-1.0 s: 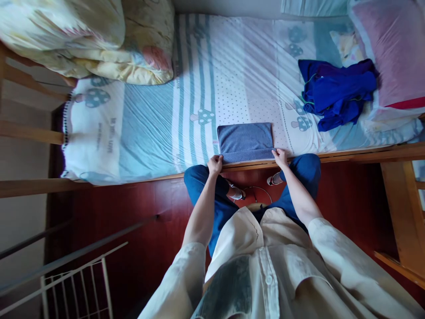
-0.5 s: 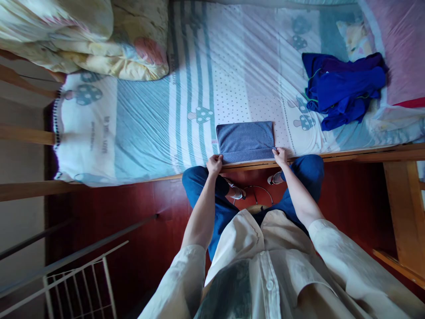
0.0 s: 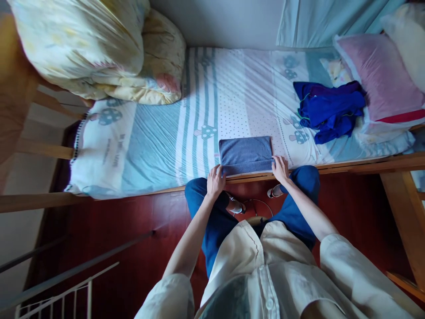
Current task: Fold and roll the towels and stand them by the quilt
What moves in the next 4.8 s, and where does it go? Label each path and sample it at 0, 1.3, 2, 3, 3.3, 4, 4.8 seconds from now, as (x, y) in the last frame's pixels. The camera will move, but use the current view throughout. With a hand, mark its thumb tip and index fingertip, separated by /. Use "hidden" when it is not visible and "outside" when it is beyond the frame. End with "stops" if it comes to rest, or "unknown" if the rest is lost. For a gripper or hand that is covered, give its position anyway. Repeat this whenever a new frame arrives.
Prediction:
gray-blue towel: (246, 155) (246, 157) (246, 161) (246, 162) (246, 162) (246, 160) (247, 165)

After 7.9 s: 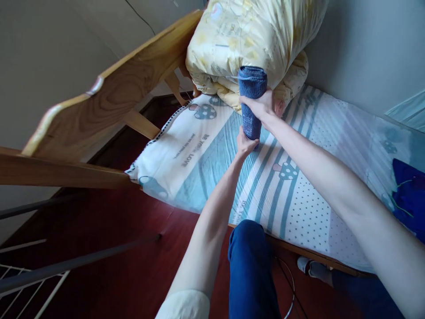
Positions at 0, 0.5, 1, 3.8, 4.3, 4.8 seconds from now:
gray-blue towel: (252, 101) (248, 96) (248, 100) (255, 112) stops
left hand: (257, 138)/(249, 127) (251, 134)/(243, 125) (250, 138)/(233, 123) outside/(313, 311) outside outside

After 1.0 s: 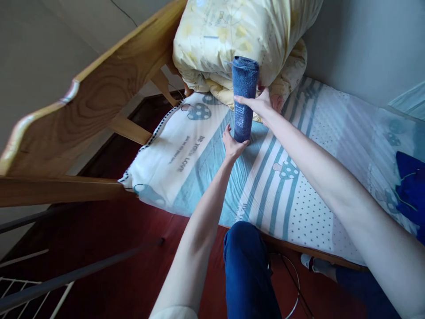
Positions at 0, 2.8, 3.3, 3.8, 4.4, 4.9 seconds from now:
gray-blue towel: (244, 99) (250, 110) stops
left hand: (248, 139)/(229, 123) outside/(319, 308) outside outside outside outside

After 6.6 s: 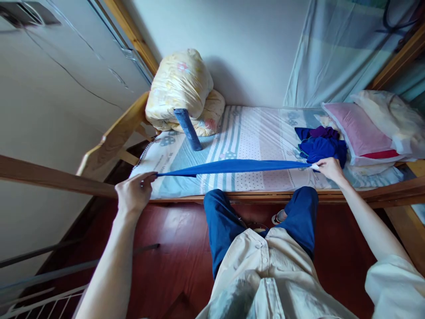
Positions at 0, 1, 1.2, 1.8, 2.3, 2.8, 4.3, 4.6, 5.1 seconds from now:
bright blue towel: (234, 166) (240, 142) (240, 137) (243, 161) (241, 168) (239, 161) stops
left hand: (150, 176)/(158, 174) (179, 136)/(184, 135) (180, 141)/(183, 139) (201, 182)/(205, 182) (195, 189)/(200, 188) (229, 176)/(227, 169) stops
right hand: (312, 166)/(313, 166) (303, 136)/(299, 132) (301, 140)/(298, 137) (288, 175)/(284, 173) (291, 181)/(288, 181) (234, 170)/(233, 164) (285, 168)/(285, 164) (253, 169)/(254, 163) (241, 173)/(242, 166)

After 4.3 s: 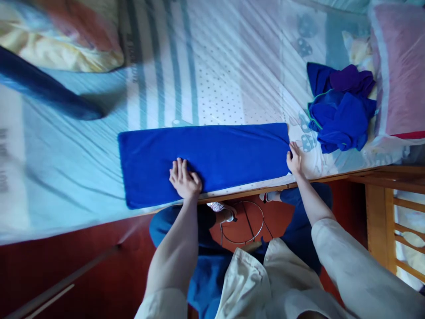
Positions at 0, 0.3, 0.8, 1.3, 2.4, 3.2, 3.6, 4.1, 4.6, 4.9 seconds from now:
left hand: (194, 172)/(186, 158) (192, 171)/(186, 158) (194, 168)/(187, 156) (180, 164)/(187, 153) (150, 142)/(133, 131) (203, 146)/(197, 130) stops
right hand: (288, 150)/(287, 142) (237, 157)/(238, 144) (216, 164)/(217, 149) (216, 164)/(217, 150) (216, 165)/(217, 150) (213, 160)/(212, 147) (257, 141)/(260, 127) (272, 143)/(276, 129) (286, 158)/(288, 148) (233, 189)/(228, 189)

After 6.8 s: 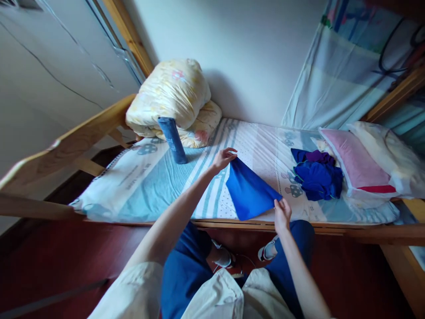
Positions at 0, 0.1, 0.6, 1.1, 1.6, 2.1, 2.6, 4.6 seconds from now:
bright blue towel: (250, 191) (254, 183) (254, 185) (245, 216) (247, 170) (243, 190) (243, 193) (241, 192)
left hand: (238, 155)/(237, 153) (236, 153)/(235, 149) (223, 160)/(221, 155) (207, 197)/(206, 192) (220, 152)/(217, 149) (222, 206)/(218, 204) (222, 215)/(216, 212) (223, 169)/(219, 167)
right hand: (275, 198)/(277, 199) (281, 192)/(286, 187) (292, 184)/(292, 178) (289, 205)/(289, 197) (276, 159)/(279, 155) (261, 208)/(265, 206) (260, 213)/(267, 214) (261, 171)/(264, 171)

